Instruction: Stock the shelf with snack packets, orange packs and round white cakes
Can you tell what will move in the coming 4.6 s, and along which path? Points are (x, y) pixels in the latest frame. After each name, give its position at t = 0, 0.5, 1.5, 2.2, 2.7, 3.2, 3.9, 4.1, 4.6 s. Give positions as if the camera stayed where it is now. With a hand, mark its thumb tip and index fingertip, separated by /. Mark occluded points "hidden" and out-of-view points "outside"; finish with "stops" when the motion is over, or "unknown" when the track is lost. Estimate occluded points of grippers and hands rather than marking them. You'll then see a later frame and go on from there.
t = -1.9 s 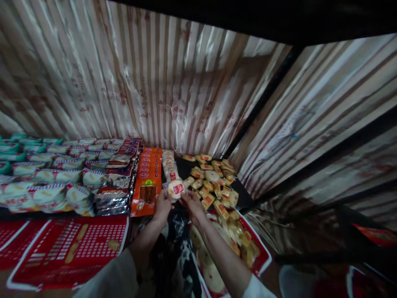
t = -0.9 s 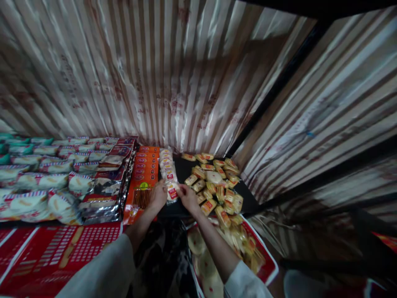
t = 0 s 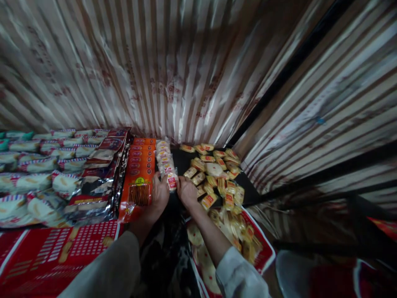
round white wrapped cake: (214, 169) (214, 169) (221, 165) (174, 203) (173, 194) (171, 188) (166, 182) (165, 181) (166, 187)
left hand: (165, 184)/(167, 175) (168, 192)/(172, 183) (172, 198)/(177, 190) (166, 203)/(167, 201) (165, 203)/(163, 192) (168, 194)/(164, 186) (164, 192)/(164, 181) stops
right hand: (177, 180)/(178, 181) (190, 179)/(188, 173) (220, 164)/(216, 157) (178, 197)/(178, 190) (181, 189)/(181, 179) (175, 188)/(178, 178) (173, 180)/(178, 170) (171, 177)/(173, 169) (168, 160)/(171, 156)

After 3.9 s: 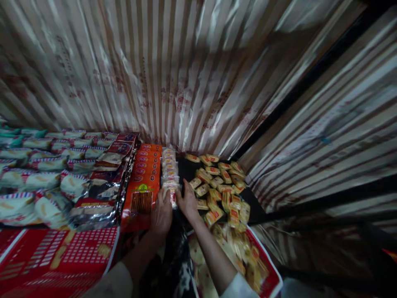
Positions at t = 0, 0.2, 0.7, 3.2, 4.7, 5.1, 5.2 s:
right hand: (178, 189)/(183, 180) (176, 186)/(177, 178) (174, 168)/(177, 165) (201, 203)/(200, 192) unknown

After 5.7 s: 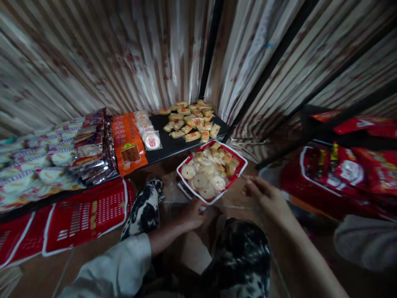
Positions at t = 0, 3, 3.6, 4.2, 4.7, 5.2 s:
red basket of cakes and snacks: (211, 171) (191, 173) stops
right hand: (242, 182)/(238, 180) (191, 172)/(193, 172) (176, 167)/(172, 160) (188, 166)/(187, 162) (195, 171)/(190, 170) (186, 169)/(185, 167)

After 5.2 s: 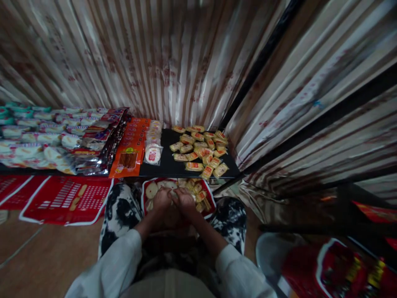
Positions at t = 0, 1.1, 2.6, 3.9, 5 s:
round white wrapped cake: (172, 195) (173, 185) (154, 161) stops
round white wrapped cake: hidden hidden hidden (165, 187) (157, 202)
left hand: (168, 194)/(171, 190) (165, 187)/(161, 185) (153, 172)/(155, 164) (157, 202)/(161, 194) (149, 197)/(152, 194)
right hand: (173, 196)/(174, 193) (185, 186)/(180, 186) (158, 157)/(161, 154) (168, 185)/(168, 186) (172, 199)/(168, 193)

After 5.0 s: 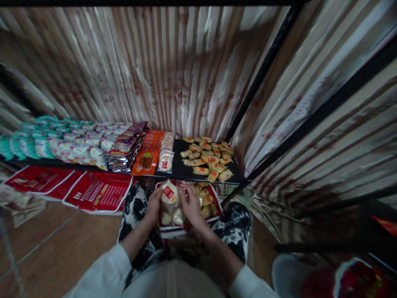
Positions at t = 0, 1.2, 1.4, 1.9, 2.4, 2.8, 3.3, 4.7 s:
round white wrapped cake: (169, 193) (188, 142) (186, 140) (181, 139) stops
left hand: (164, 188)/(165, 188) (189, 153)/(188, 150) (187, 146)/(187, 143) unknown
right hand: (181, 191)/(178, 187) (192, 142)/(194, 143) (190, 140)/(191, 139) (186, 139)/(186, 138) (186, 137)/(186, 138) (195, 142)/(193, 141) (194, 139)/(192, 139) (183, 198)/(178, 194)

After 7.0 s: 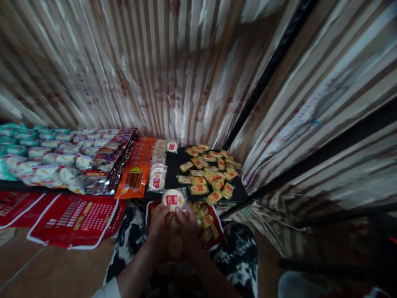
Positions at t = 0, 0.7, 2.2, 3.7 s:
round white wrapped cake: (173, 199) (178, 153) (171, 150) (171, 150)
left hand: (170, 206)/(168, 201) (180, 164)/(178, 161) (181, 168)/(180, 165) (166, 220)/(171, 217)
right hand: (177, 208)/(176, 205) (184, 152)/(184, 152) (180, 160)/(176, 157) (173, 220)/(170, 217)

